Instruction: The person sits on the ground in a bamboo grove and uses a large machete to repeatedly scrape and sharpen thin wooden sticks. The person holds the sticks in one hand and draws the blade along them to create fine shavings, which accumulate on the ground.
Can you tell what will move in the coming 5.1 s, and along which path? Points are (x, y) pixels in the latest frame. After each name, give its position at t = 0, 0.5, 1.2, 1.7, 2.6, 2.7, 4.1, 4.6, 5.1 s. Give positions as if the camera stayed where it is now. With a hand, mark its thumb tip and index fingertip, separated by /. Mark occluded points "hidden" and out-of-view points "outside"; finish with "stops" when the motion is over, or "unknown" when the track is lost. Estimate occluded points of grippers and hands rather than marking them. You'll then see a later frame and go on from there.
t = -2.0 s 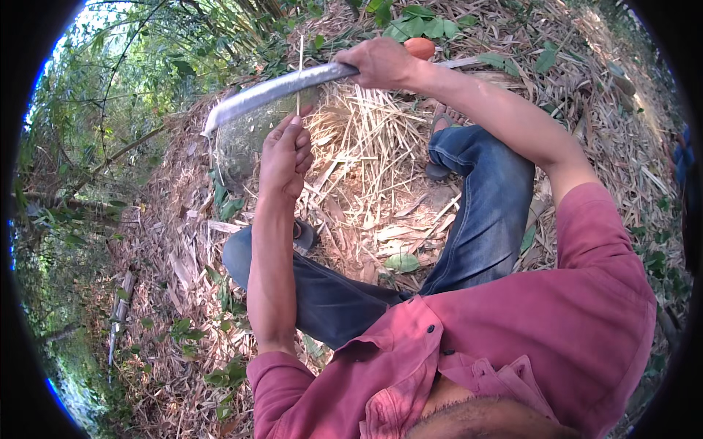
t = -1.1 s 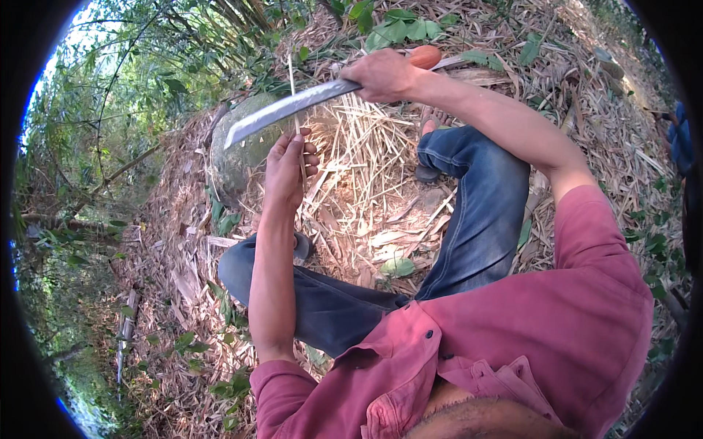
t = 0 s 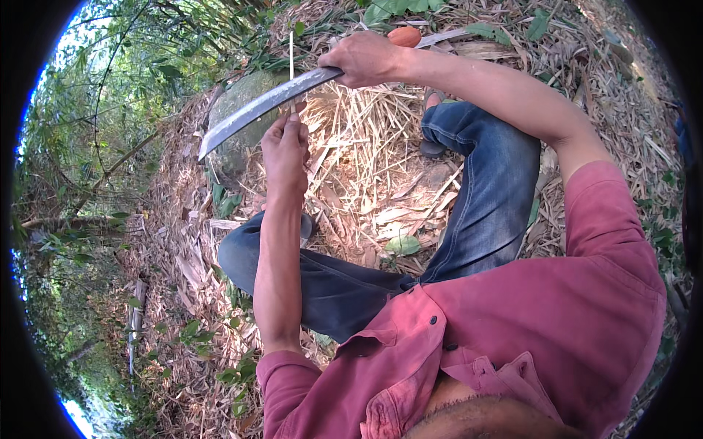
machete with orange handle: (299, 85) (311, 38) (304, 66) outside (323, 60) (323, 56) (301, 91) (308, 72) (311, 81)
thin bamboo stick: (292, 99) (293, 95) (289, 93) (298, 102) (299, 99) (297, 100) (283, 111) (291, 112) (293, 110)
left hand: (296, 114)/(304, 107) (297, 118)/(308, 109) (294, 113)/(300, 103) (300, 125)/(309, 116) (299, 123)/(309, 113) (296, 117)/(308, 109) (287, 137)/(295, 130) (292, 138)/(297, 128) (296, 134)/(304, 123)
right hand: (334, 72)/(335, 67) (358, 35)/(355, 35) (340, 62)/(341, 58) (388, 15)/(384, 15) (361, 59)/(361, 59) (363, 52)/(354, 50) (336, 74)/(333, 71) (352, 61)/(341, 58) (352, 65)/(343, 63)

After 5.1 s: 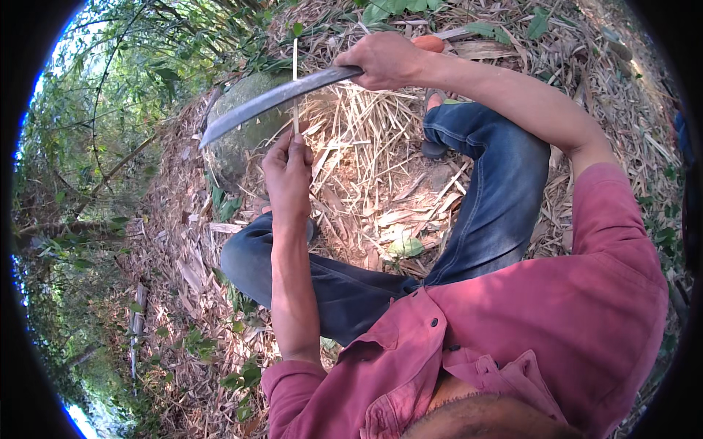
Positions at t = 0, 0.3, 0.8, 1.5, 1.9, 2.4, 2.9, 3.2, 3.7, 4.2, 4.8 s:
machete with orange handle: (313, 82) (328, 27) (306, 87) outside (305, 85) (329, 28) (315, 70) (302, 109) (287, 96) (325, 24) (302, 79)
thin bamboo stick: (295, 112) (297, 109) (300, 111) (294, 106) (310, 108) (310, 111) (300, 115) (301, 124) (284, 120) (287, 118) (309, 118)
left hand: (299, 137)/(307, 125) (302, 138)/(310, 126) (305, 133)/(311, 121) (300, 139)/(312, 128) (320, 134)/(326, 123) (318, 141)/(324, 132) (308, 137)/(314, 121) (306, 133)/(311, 120) (288, 130)/(296, 116) (295, 142)/(300, 125) (311, 134)/(317, 120)
right hand: (355, 66)/(346, 64) (369, 40)/(361, 35) (347, 75)/(334, 67) (382, 9)/(379, 7) (341, 75)/(329, 66) (366, 37)/(355, 31) (362, 65)/(351, 57) (343, 92)/(332, 85) (332, 74)/(316, 65) (358, 41)/(353, 38) (346, 73)/(332, 65)

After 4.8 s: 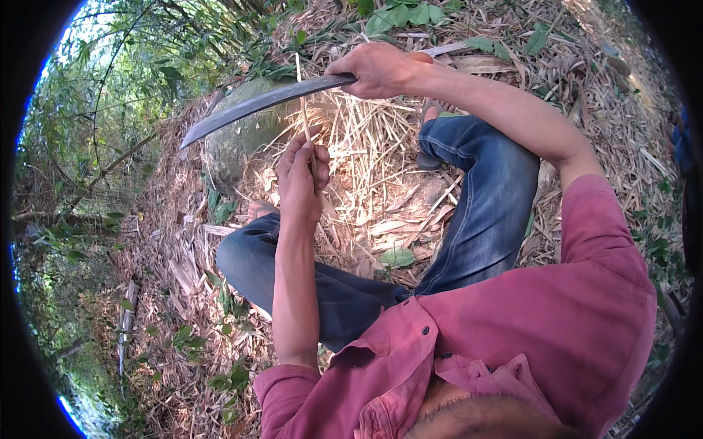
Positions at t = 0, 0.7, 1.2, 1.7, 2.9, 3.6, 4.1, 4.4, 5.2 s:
machete with orange handle: (302, 88) (325, 41) (294, 54) (295, 116) (298, 126) (311, 80) (272, 84) (276, 99) (307, 98)
thin bamboo stick: (306, 126) (327, 129) (325, 149) (318, 155) (295, 144) (301, 132) (308, 117) (318, 120) (303, 126)
left hand: (307, 142)/(314, 128) (327, 143)/(336, 128) (320, 111)/(331, 110) (310, 113)/(317, 111) (289, 126)/(297, 119) (301, 131)/(305, 127) (311, 126)/(296, 109) (327, 125)/(315, 110) (305, 135)/(320, 132)
right hand: (344, 83)/(332, 75) (323, 66)/(322, 70) (320, 84)/(315, 81) (335, 108)/(330, 98) (341, 111)/(327, 101) (356, 79)/(349, 74) (306, 108)/(316, 113) (317, 111)/(324, 110) (346, 93)/(331, 79)

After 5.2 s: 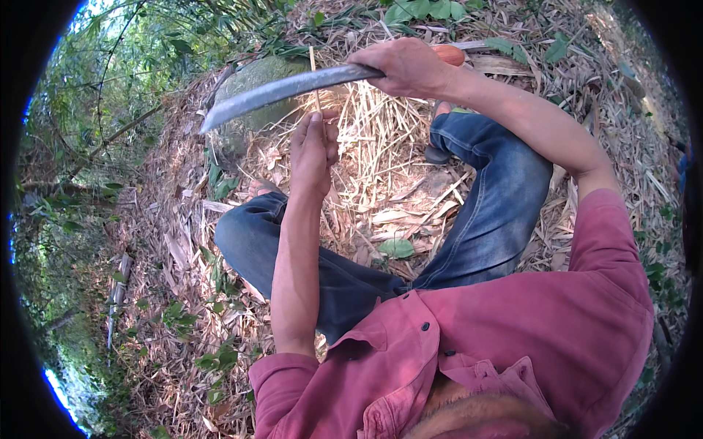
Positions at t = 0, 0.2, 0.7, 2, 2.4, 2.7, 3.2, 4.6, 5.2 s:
machete with orange handle: (324, 78) (318, 108) (309, 97) (328, 56) (354, 18) (361, 29) (329, 58) (299, 118) (293, 114)
thin bamboo stick: (317, 105) (326, 124) (306, 114) (322, 106) (345, 105) (351, 108) (342, 140) (304, 135) (307, 131)
left hand: (319, 115)/(334, 113) (320, 110)/(329, 109) (309, 109)/(313, 114) (324, 116)/(335, 105) (346, 124)/(360, 115) (351, 127)/(366, 121) (341, 109)/(348, 103) (305, 114)/(311, 117) (304, 115)/(308, 112)
right hand: (365, 77)/(351, 61) (356, 97)/(352, 88) (345, 82)/(346, 74) (373, 59)/(367, 51) (348, 37)/(345, 47) (345, 51)/(350, 53) (332, 81)/(334, 80) (323, 124)/(308, 106) (323, 125)/(308, 106)

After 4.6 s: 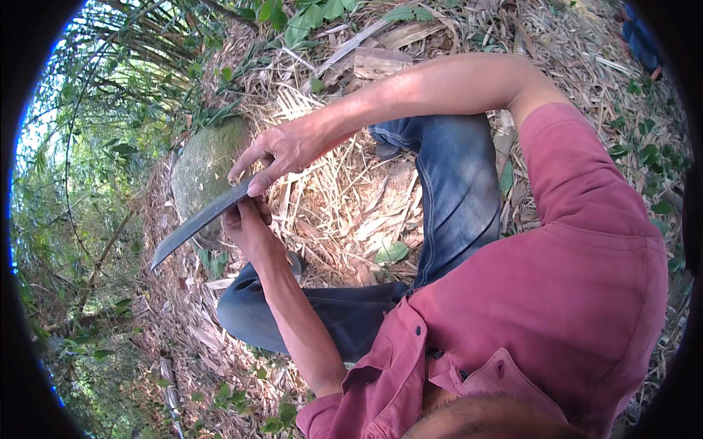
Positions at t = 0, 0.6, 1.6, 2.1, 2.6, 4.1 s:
machete with orange handle: (233, 198) (227, 197) (227, 162) (237, 181) (234, 183) (230, 202)
thin bamboo stick: (248, 206) (249, 202) (236, 182) (243, 184) (240, 185) (240, 198)
right hand: (252, 196)/(238, 180) (253, 196)/(238, 179) (237, 163)/(254, 158) (246, 183)/(252, 175) (244, 185)/(243, 177) (254, 201)/(233, 177)

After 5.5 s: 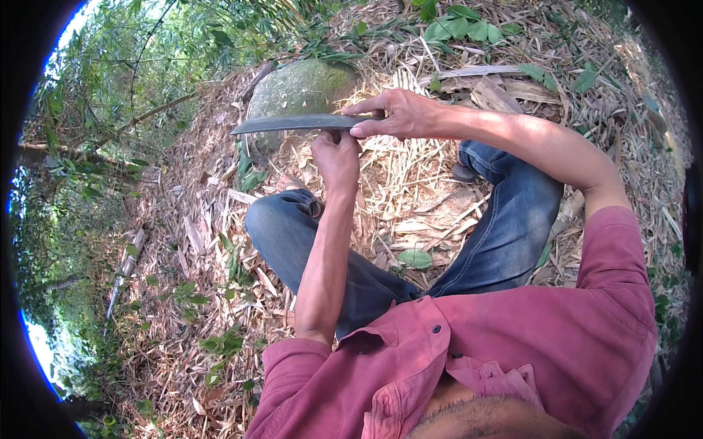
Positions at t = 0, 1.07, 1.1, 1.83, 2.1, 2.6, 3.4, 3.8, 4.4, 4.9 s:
machete with orange handle: (335, 122) (340, 123) (340, 124) (341, 119) (347, 113) (371, 86) (351, 103) (365, 49) outside outside
thin bamboo stick: (341, 132) (325, 140) (325, 140) (328, 126) (320, 131) (127, 162) (323, 117) (340, 122) (343, 120) (333, 126)
left hand: (349, 123)/(356, 128) (288, 131)/(287, 131) (288, 131)/(287, 132) (330, 122)/(340, 123) (318, 127)/(325, 120) (128, 161)/(132, 146) (327, 122)/(335, 120) (339, 136)/(341, 116) (344, 132)/(342, 124) (329, 135)/(332, 133)
right hand: (356, 134)/(353, 114) (365, 149)/(354, 144) (365, 152)/(352, 144) (365, 145)/(350, 126) (367, 142)/(357, 125) (376, 107)/(376, 100) (376, 106)/(376, 94) (390, 65)/(394, 63) (447, 23)/(446, 38) (462, 18)/(457, 39)

